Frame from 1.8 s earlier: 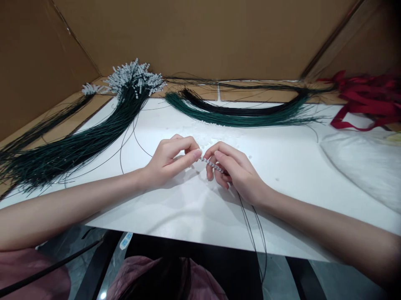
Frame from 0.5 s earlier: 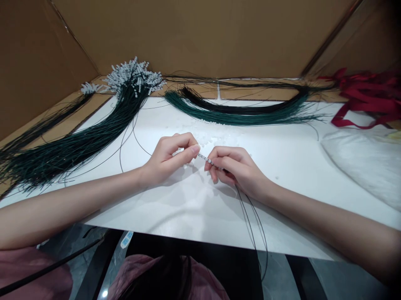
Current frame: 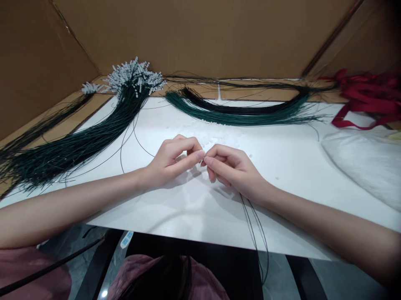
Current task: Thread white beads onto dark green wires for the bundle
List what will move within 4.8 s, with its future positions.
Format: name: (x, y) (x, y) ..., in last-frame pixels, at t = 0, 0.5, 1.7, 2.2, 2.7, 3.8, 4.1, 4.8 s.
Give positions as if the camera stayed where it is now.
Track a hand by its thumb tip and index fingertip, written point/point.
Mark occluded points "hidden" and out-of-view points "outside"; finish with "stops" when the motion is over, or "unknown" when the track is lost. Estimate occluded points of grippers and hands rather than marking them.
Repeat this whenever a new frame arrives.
left hand: (203, 153)/(198, 164) (200, 148)/(202, 155) (198, 147)/(198, 162) (204, 150)/(199, 165) (206, 152)/(197, 165) (203, 154)/(201, 157) (204, 157)/(206, 156) (202, 151)/(202, 159)
right hand: (206, 161)/(206, 167) (207, 155)/(206, 164) (206, 158)/(205, 166) (204, 158)/(206, 166) (205, 159)/(206, 167) (211, 154)/(210, 163) (210, 155)/(210, 164) (208, 156)/(207, 167)

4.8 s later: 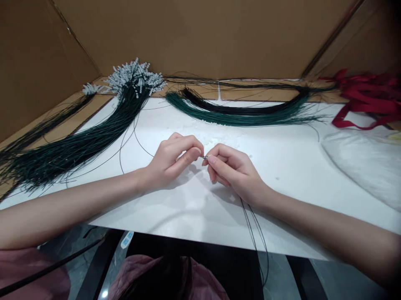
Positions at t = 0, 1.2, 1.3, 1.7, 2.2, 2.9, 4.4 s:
dark wire with white beads: (206, 157) (208, 158) (208, 158) (207, 158) (211, 158) (192, 150) (137, 98)
left hand: (202, 152)/(202, 160) (207, 155)/(197, 170) (207, 155)/(198, 170) (206, 159)/(198, 169) (199, 149)/(188, 164) (166, 145)/(171, 160) (169, 217)/(168, 237)
right hand: (208, 157)/(208, 167) (208, 158)/(210, 169) (208, 158)/(209, 169) (206, 160)/(209, 171) (217, 155)/(215, 165) (202, 150)/(201, 164) unknown

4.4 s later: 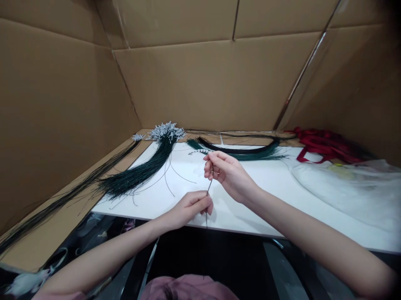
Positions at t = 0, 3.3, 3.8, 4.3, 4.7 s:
dark wire with white beads: (207, 154) (138, 141) hidden hidden hidden
right hand: (209, 153)/(206, 160) (137, 131)/(140, 130) (164, 126)/(163, 128) (230, 128)/(229, 130) (232, 136)/(229, 136)

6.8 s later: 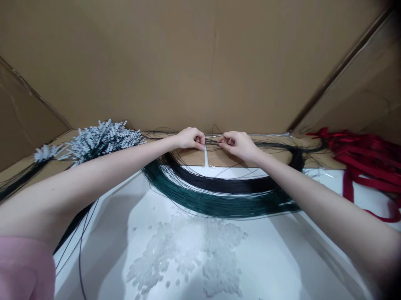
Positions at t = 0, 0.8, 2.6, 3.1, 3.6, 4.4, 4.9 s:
thin bare dark wire: (213, 140) (218, 134) (233, 105) (213, 109) (219, 269) hidden hidden
left hand: (204, 150)/(202, 147) (178, 127)/(176, 128) (102, 131)/(98, 137) unknown
right hand: (221, 145)/(219, 145) (261, 139)/(259, 144) outside/(394, 71) outside unknown

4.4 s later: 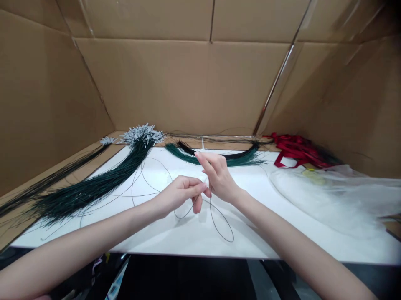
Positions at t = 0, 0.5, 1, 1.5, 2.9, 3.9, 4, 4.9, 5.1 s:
thin bare dark wire: (212, 212) (212, 202) (211, 202) (210, 204) (191, 219) (194, 214) (195, 212) stops
left hand: (209, 185)/(209, 200) (208, 187)/(208, 196) (205, 180)/(205, 191) (208, 184)/(206, 199) (196, 179)/(195, 177) (189, 184)/(188, 182) (190, 187)/(189, 181) (195, 194)/(193, 185) (194, 193)/(192, 185)
right hand: (201, 174)/(197, 157) (224, 160)/(224, 145) (209, 168)/(207, 174) (203, 179)/(203, 183) (196, 183)/(196, 188) (199, 182)/(199, 188) (198, 183)/(198, 189) (195, 192)/(198, 197) (195, 192)/(199, 198)

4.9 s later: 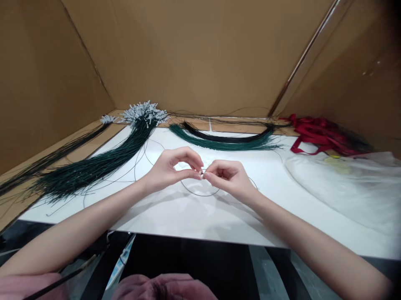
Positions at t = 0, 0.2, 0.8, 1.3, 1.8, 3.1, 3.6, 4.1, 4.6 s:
left hand: (203, 177)/(201, 168) (202, 176)/(200, 168) (201, 178)/(201, 168) (203, 177)/(204, 167) (202, 178)/(204, 169) (196, 171)/(207, 168) (202, 176)/(205, 164) (203, 176)/(201, 157) (203, 175)/(201, 157)

